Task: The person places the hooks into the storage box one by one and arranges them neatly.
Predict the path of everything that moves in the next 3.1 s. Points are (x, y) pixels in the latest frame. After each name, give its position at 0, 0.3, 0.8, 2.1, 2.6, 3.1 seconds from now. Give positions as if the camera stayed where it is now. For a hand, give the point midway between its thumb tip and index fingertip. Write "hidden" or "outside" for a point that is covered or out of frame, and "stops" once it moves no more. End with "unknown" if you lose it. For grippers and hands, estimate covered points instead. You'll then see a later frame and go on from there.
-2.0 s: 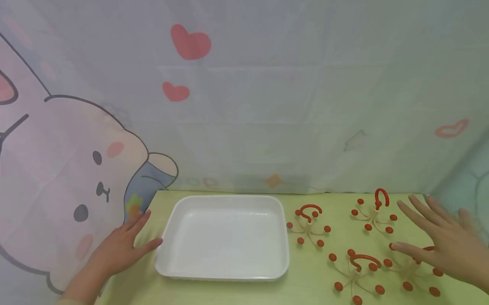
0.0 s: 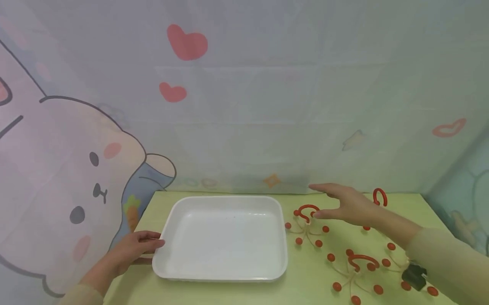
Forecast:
red and cream multi-prong hook: (307, 226) (307, 226) (307, 226) (307, 226) (304, 212) (290, 207)
right hand: (306, 198) (304, 200) (302, 204) (303, 204) (302, 191) (286, 185)

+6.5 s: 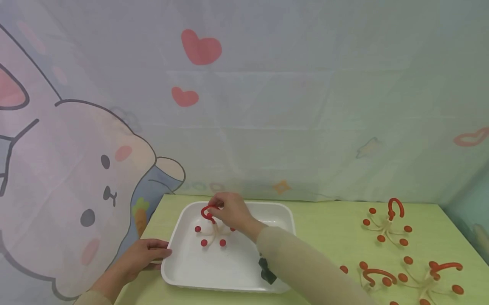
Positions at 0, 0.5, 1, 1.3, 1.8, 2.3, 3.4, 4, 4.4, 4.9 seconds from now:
right hand: (209, 205) (210, 204) (221, 199) (230, 200) (255, 203) (282, 205) (344, 237) (363, 253) (365, 259) (370, 264)

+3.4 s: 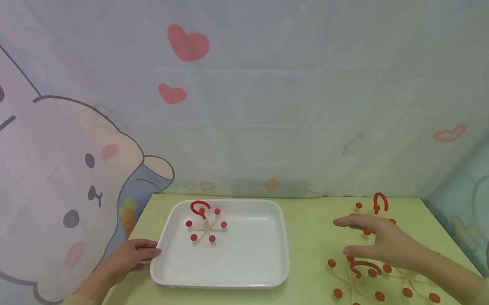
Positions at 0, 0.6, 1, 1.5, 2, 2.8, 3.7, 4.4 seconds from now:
red and cream multi-prong hook: (355, 280) (355, 280) (355, 280) (358, 280) (357, 281) (344, 252) (289, 223) (264, 220)
right hand: (331, 231) (349, 247) (351, 252) (356, 257) (354, 256) (344, 228) (288, 198) (258, 196)

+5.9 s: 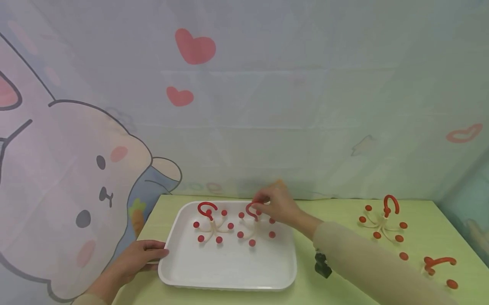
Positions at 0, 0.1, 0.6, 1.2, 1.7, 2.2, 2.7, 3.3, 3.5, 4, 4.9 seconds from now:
right hand: (251, 203) (250, 204) (248, 203) (248, 204) (249, 204) (261, 200) (282, 197) (313, 194) (325, 193) (349, 192) (374, 192)

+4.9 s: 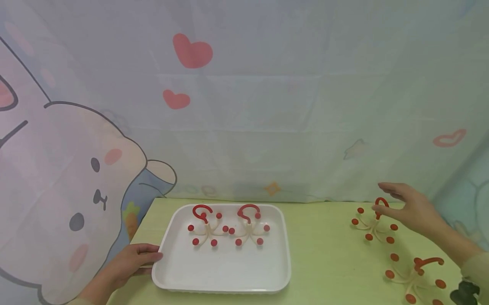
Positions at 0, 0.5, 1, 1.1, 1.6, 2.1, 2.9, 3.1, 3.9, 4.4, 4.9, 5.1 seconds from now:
red and cream multi-prong hook: (375, 223) (375, 223) (375, 223) (375, 222) (375, 222) (374, 221) (371, 218) (365, 217) (335, 212) (311, 211) (286, 215) (276, 219)
right hand: (366, 194) (370, 197) (371, 200) (372, 201) (371, 202) (371, 204) (366, 200) (361, 198) (340, 189) (314, 187) (287, 190) (274, 193)

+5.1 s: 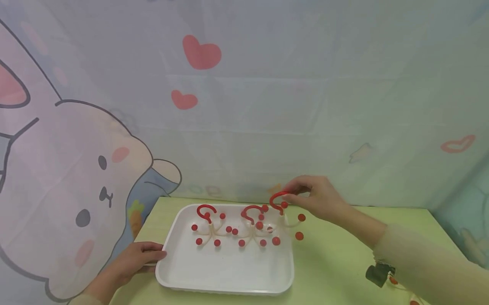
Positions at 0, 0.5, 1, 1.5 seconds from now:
red and cream multi-prong hook: (281, 220) (256, 232) (242, 241) (228, 244)
right hand: (279, 195) (254, 207) (237, 216) (223, 219)

